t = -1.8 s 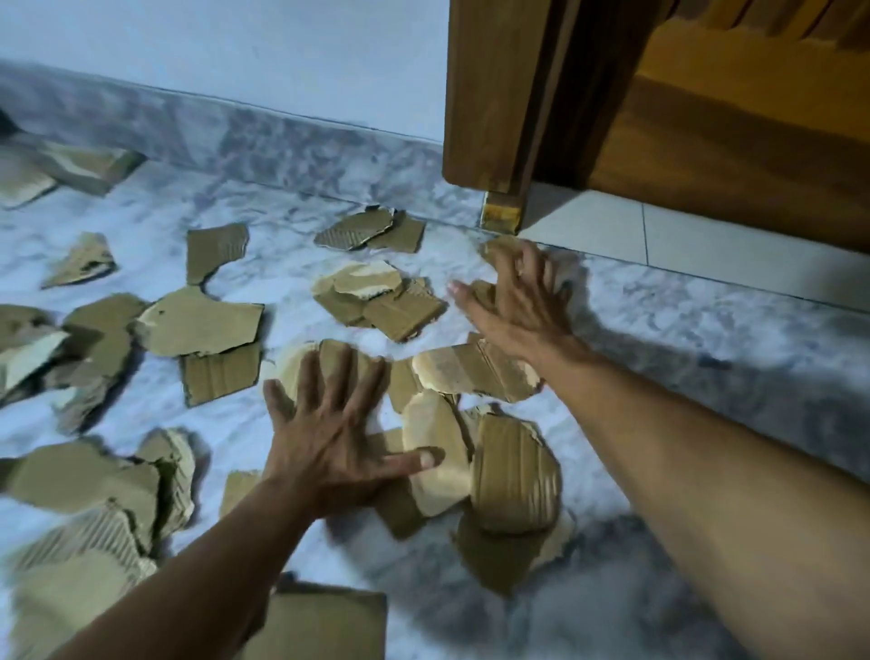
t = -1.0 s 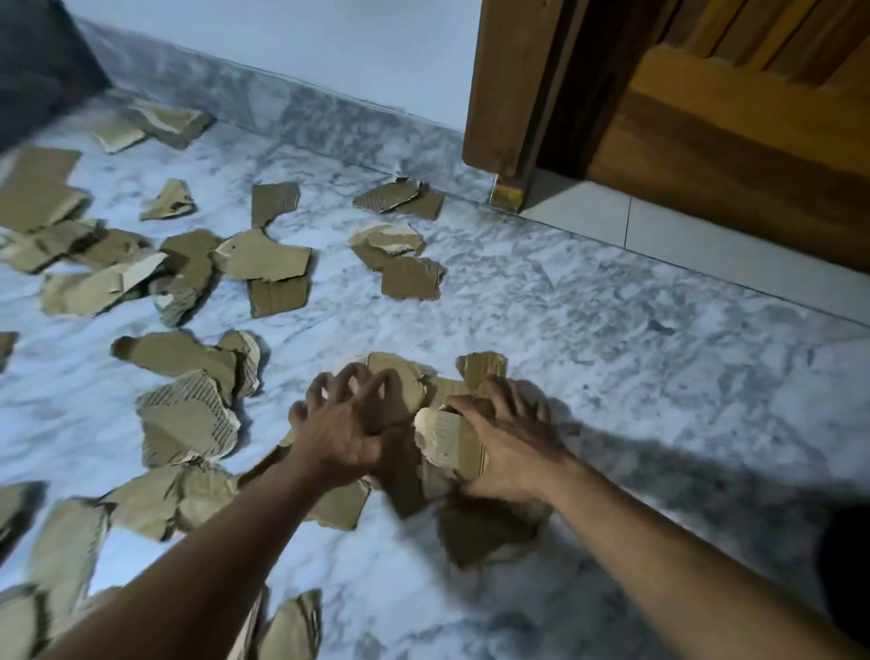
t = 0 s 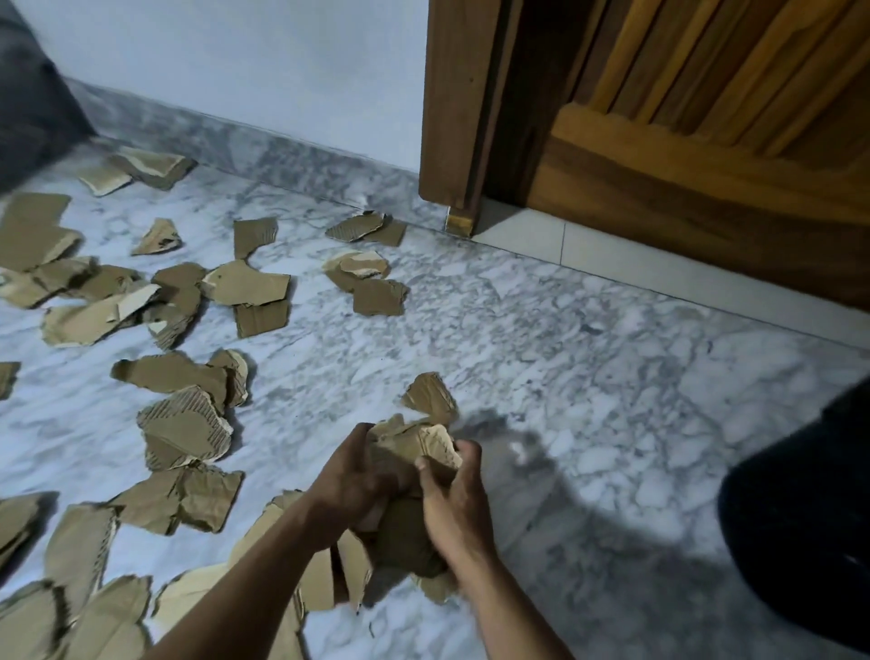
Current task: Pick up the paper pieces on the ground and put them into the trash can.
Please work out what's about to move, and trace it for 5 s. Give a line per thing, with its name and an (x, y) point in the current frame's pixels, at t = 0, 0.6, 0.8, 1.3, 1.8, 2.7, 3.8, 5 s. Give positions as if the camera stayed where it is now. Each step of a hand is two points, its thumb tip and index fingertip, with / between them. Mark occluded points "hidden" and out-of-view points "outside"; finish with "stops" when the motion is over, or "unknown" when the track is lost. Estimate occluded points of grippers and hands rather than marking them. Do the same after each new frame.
black mesh trash can with liner: (805, 524) (805, 524) (805, 524) (718, 435) (593, 368) (603, 356) stops
bunch of torn cardboard pieces: (408, 476) outside outside outside outside hidden hidden hidden
bunch of large torn cardboard pieces: hidden hidden hidden hidden hidden outside outside (767, 442)
left hand: (402, 489)/(390, 451) outside outside (848, 489)/(829, 428) (632, 405)/(551, 339) outside outside (682, 466)/(721, 390)
right hand: (420, 457)/(444, 440) outside outside outside outside (360, 611)/(429, 503) outside/(218, 594) outside

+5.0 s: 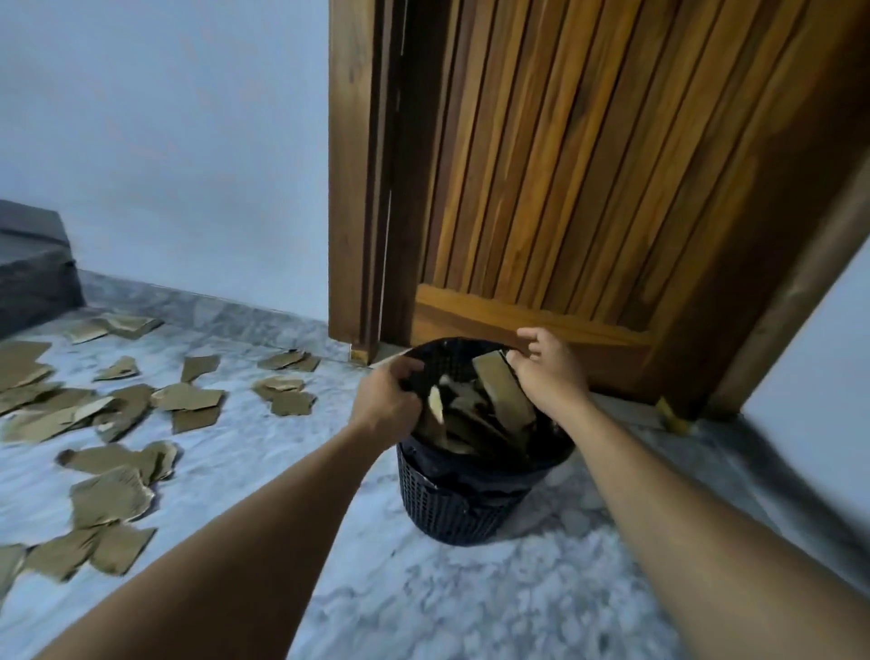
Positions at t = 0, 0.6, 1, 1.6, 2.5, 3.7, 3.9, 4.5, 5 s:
bunch of torn cardboard pieces: outside outside outside (32, 582) outside (181, 347) (314, 318) (464, 427) (464, 427)
left hand: (404, 401)/(421, 370) outside outside outside outside (158, 338)/(150, 341) (299, 312)/(291, 316) (448, 356)/(447, 353) (220, 471)/(194, 448)
right hand: (508, 346)/(513, 331) outside outside (80, 629)/(127, 551) outside/(32, 460) (182, 335)/(198, 306) (321, 312)/(338, 281) (494, 370)/(494, 353) (291, 374)/(299, 354)

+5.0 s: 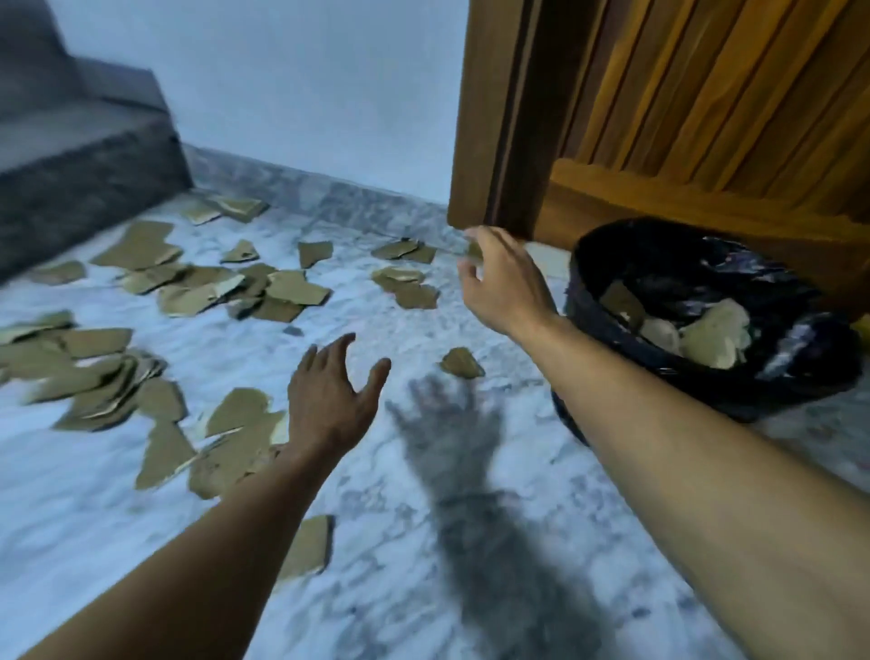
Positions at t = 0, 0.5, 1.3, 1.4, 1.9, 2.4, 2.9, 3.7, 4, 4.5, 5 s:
bunch of brown and cream cardboard pieces: (258, 429) (265, 397) (289, 286) (293, 281) (272, 281) (273, 326) (270, 407) (259, 436) (272, 464) (363, 392) (661, 170)
left hand: (388, 361)/(351, 334) (320, 430)/(261, 389) (315, 293)/(272, 283) (309, 290)/(273, 278) (275, 281)/(244, 273) (281, 328)/(250, 316) (289, 438)/(229, 380) (210, 425)/(150, 457) (232, 428)/(196, 455) (338, 352)/(298, 363) (724, 95)/(655, 72)
right hand: (465, 253)/(468, 229) (404, 349)/(444, 323) (336, 269)/(354, 256) (333, 277)/(346, 265) (284, 270)/(302, 256) (279, 319)/(294, 300) (284, 382)/(304, 348) (239, 395)/(303, 367) (244, 420)/(275, 382) (363, 344)/(370, 367) (753, 86)/(769, 125)

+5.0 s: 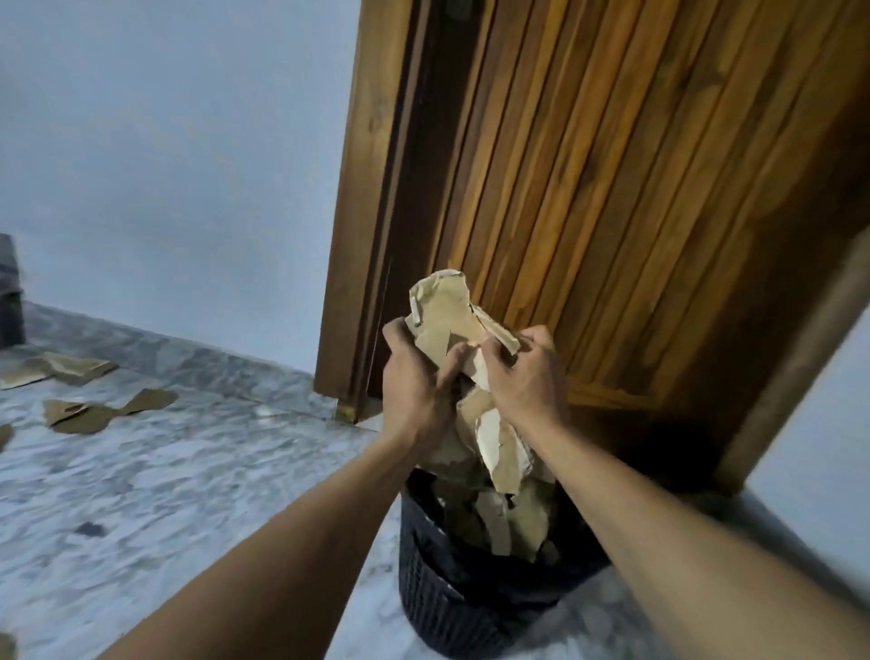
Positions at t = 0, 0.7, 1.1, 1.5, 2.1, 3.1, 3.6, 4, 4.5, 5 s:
black mesh trash can with liner: (492, 551) (478, 523) (354, 491) (205, 460) (271, 488) stops
bunch of brown and cream cardboard pieces: (466, 367) (176, 431) stops
left hand: (466, 341)/(421, 322) (402, 478)/(410, 440) (243, 458)/(257, 426) (42, 443)/(60, 412) outside outside outside outside outside outside
right hand: (488, 334)/(500, 360) (582, 491)/(581, 456) (455, 439)/(469, 416) (294, 409)/(292, 391) (76, 547)/(124, 460) outside outside outside outside (42, 271)/(26, 239)

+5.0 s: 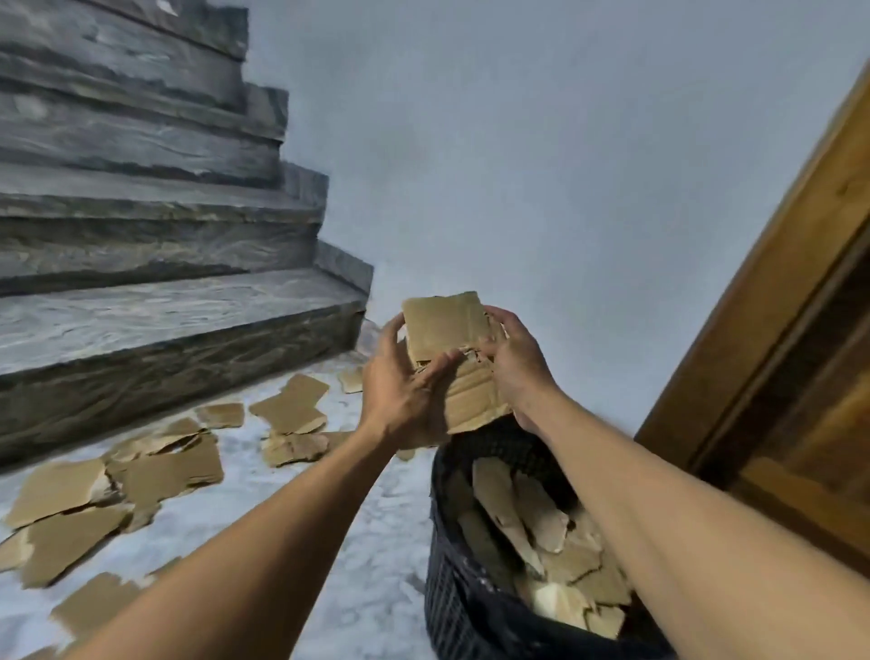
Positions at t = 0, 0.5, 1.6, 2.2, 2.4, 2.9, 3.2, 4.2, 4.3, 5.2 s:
stack of torn cardboard pieces: (453, 361) (542, 526) stops
bunch of torn cardboard pieces: (116, 483) (116, 483) (116, 483) (139, 455) (142, 459) (139, 490) (140, 516) (111, 554) (108, 566) (412, 384)
left hand: (460, 353)/(417, 315) (500, 438)/(491, 414) outside (108, 505)/(64, 470) (107, 508)/(62, 454) (105, 507)/(60, 451) (71, 563)/(54, 475) (76, 586)/(26, 546) (69, 600)/(23, 558) (394, 400)/(374, 311)
right hand: (481, 346)/(473, 311) (584, 430)/(575, 417) (91, 586)/(166, 488) (129, 458)/(162, 402) (126, 470)/(148, 425) (139, 478)/(127, 442) (147, 492)/(125, 454) (62, 555)/(142, 499) (61, 559)/(137, 515) (412, 336)/(436, 294)

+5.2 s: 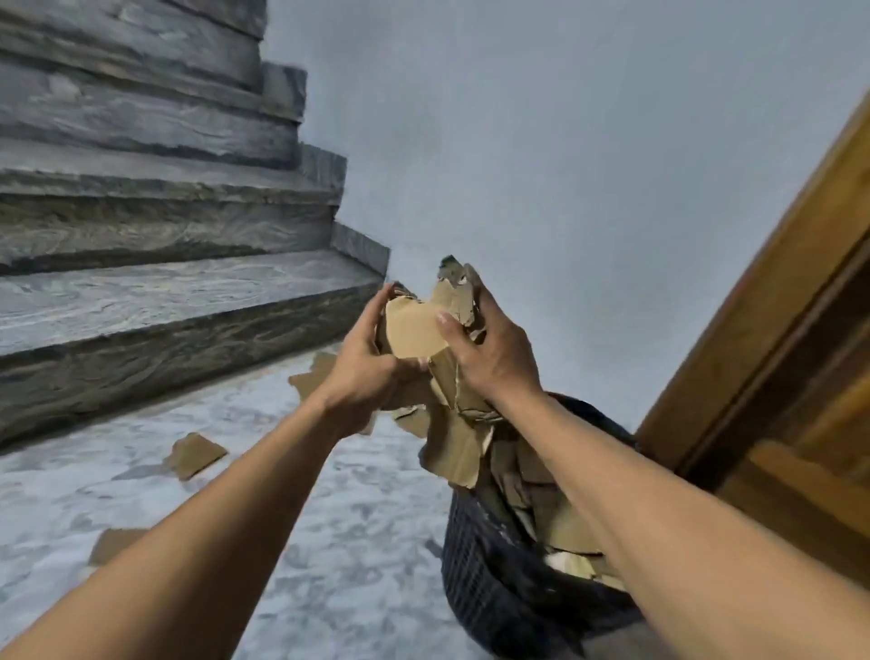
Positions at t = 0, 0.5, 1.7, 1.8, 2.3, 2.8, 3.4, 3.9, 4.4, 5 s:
bunch of torn cardboard pieces: (435, 361) (556, 482) stops
small handful of brown cardboard scraps: hidden hidden (133, 533) (145, 519) (100, 491) (104, 497) (123, 571) (166, 638) (172, 640) (522, 369)
small handful of pale cardboard scraps: hidden hidden (205, 529) (202, 497) (146, 439) (158, 450) (286, 536) (294, 632) outside hidden
left hand: (423, 373)/(405, 290) (546, 447)/(548, 399) (165, 555)/(144, 514) (169, 532)/(146, 505) (112, 511)/(87, 486) (121, 518)/(86, 513) (135, 575)/(99, 592) (173, 650)/outside (177, 655)/outside (541, 399)/(495, 388)
right hand: (441, 313)/(463, 275) (598, 404)/(593, 418) (170, 528)/(218, 485) (172, 510)/(214, 458) (127, 462)/(130, 425) (129, 457)/(154, 439) (262, 535)/(297, 529) (278, 659)/(314, 611) (272, 646)/(301, 640) (549, 389)/(574, 410)

